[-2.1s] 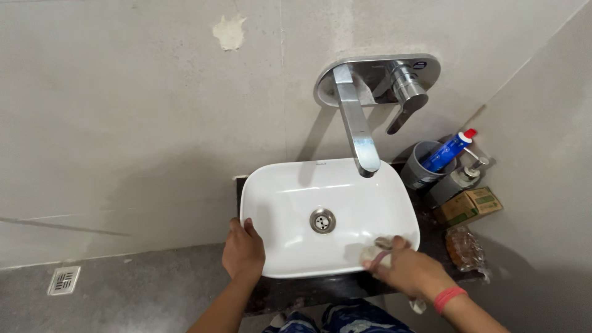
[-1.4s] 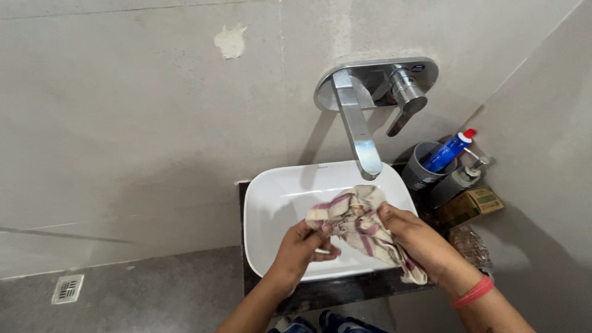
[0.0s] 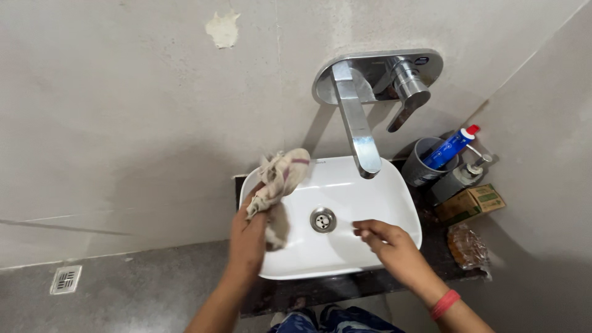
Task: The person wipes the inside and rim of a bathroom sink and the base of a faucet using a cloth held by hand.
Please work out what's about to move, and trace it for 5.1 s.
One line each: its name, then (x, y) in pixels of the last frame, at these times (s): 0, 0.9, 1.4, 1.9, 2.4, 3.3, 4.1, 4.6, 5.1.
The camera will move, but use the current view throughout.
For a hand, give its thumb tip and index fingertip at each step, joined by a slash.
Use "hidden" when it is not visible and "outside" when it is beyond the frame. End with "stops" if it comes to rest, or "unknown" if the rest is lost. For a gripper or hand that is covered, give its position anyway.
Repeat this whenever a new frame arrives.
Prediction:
cream cloth with purple stripes: (278, 180) (260, 216) (272, 187) (324, 179) (272, 187) (271, 268) (332, 247) (276, 238) (371, 239)
left hand: (261, 212)/(263, 194) (259, 222)/(231, 197) (270, 170)/(279, 160) (318, 166)/(320, 156) (256, 181)/(250, 178) (269, 269)/(265, 278) (268, 234)/(238, 208) (250, 218)/(242, 219) (252, 218)/(242, 221)
right hand: (363, 234)/(355, 227) (374, 249)/(372, 249) (372, 250)/(370, 244) (369, 249)/(369, 243) (370, 249)/(372, 244) (373, 252)/(374, 250) (348, 257)/(343, 234) (276, 285)/(268, 255) (404, 265)/(389, 250)

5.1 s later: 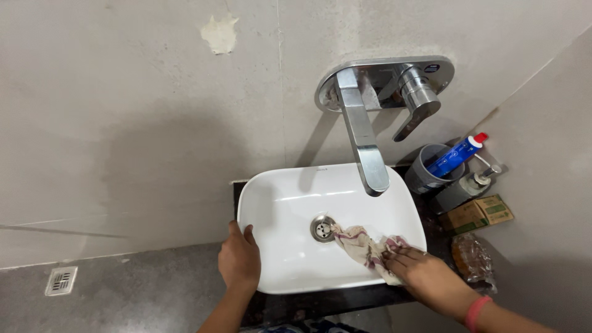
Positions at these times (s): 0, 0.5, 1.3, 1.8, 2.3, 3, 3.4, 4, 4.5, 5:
cream cloth with purple stripes: (372, 250) (273, 252) (265, 253) (370, 255) (265, 237) (359, 203) (299, 253) (353, 249) (269, 248) (362, 221)
right hand: (406, 279)/(390, 262) (273, 293)/(265, 274) (257, 295)/(262, 271) (379, 271)/(378, 256) (283, 264)/(261, 255) (382, 236)/(364, 210) (299, 278)/(290, 273) (383, 267)/(376, 263) (259, 283)/(254, 266) (390, 248)/(376, 223)

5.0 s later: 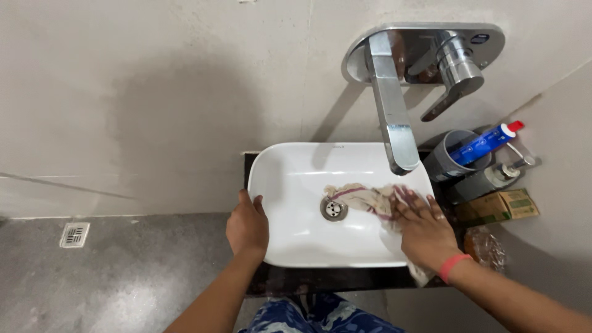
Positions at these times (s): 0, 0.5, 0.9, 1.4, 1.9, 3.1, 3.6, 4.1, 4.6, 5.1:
cream cloth with purple stripes: (381, 202) (379, 179) (341, 228) (281, 170) (374, 169) (382, 167) (280, 164) (378, 169) (301, 163) (258, 161)
left hand: (259, 198)/(249, 202) (260, 198)/(251, 203) (257, 194)/(252, 204) (256, 195)/(252, 204) (258, 194)/(254, 204) (258, 195)/(253, 202) (258, 195)/(253, 203) (259, 196)/(252, 201) (260, 193)/(254, 201) (251, 185)/(229, 179)
right hand: (409, 232)/(397, 205) (404, 225)/(398, 186) (357, 256)/(342, 247) (297, 206)/(281, 184) (397, 207)/(391, 180) (391, 165)/(393, 143) (291, 166)/(274, 142) (382, 166)/(384, 142) (293, 166)/(296, 143) (250, 173)/(253, 164)

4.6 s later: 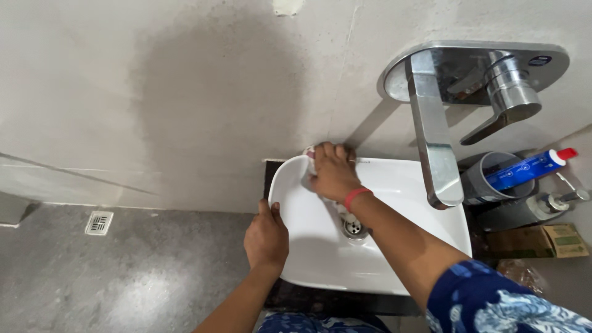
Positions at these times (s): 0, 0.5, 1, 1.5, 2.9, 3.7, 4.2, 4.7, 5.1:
cream cloth with purple stripes: (319, 176) (276, 171) (281, 200) (301, 273) (395, 275) (338, 271) (341, 266) (385, 271) (332, 260)
left hand: (275, 205)/(269, 213) (268, 197)/(245, 189) (247, 205)/(234, 193) (281, 205)/(262, 197) (281, 204)/(266, 205) (272, 208)/(261, 202) stops
right hand: (311, 178)/(316, 155) (267, 184)/(271, 174) (263, 240)/(252, 221) (317, 309)/(301, 306) (396, 306)/(402, 265) (346, 292)/(344, 277) (340, 287)/(333, 264) (390, 303)/(389, 270) (332, 290)/(324, 260)

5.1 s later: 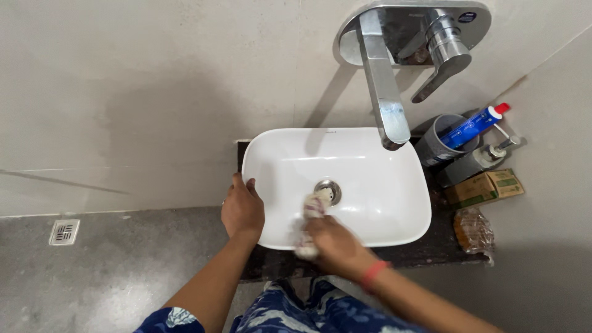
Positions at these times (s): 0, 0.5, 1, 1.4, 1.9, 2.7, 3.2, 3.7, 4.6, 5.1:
cream cloth with purple stripes: (313, 225) (361, 229) (427, 194) (413, 196) (382, 214) (381, 175) (327, 218) (281, 168) (366, 145) (351, 158)
right hand: (314, 253)/(305, 226) (370, 258)/(369, 232) (443, 192)/(434, 186) (429, 205)/(431, 171) (380, 229)/(384, 225) (380, 201)/(386, 178) (341, 238)/(331, 234) (290, 189)/(278, 165) (356, 155)/(363, 133) (354, 149)/(347, 130)

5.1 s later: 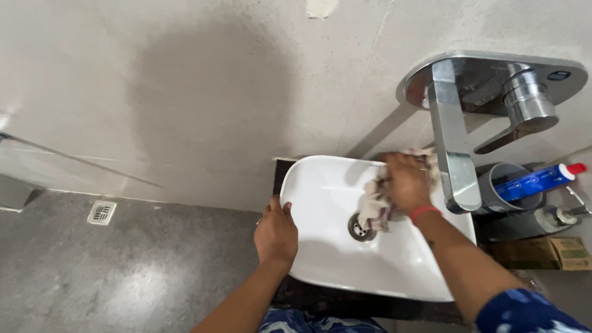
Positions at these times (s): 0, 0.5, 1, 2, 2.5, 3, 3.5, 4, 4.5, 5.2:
cream cloth with purple stripes: (387, 192) (396, 197) (388, 191) (394, 195) (414, 213) (431, 245) (438, 263) (487, 209) (462, 154) (435, 92)
left hand: (288, 204)/(279, 204) (289, 205)/(280, 205) (290, 204)/(280, 203) (288, 204)/(279, 203) (288, 205)/(277, 201) (286, 202)/(276, 202) (285, 201)/(277, 200) (322, 184)/(305, 164) (416, 126)/(461, 138) (398, 118)/(474, 127)
right hand: (391, 183)/(386, 162) (408, 177)/(400, 153) (388, 179)/(387, 171) (396, 182)/(403, 164) (429, 208)/(456, 207) (439, 252)/(473, 259) (448, 269)/(455, 284) (511, 226)/(511, 200) (472, 184)/(471, 153) (447, 94)/(445, 82)

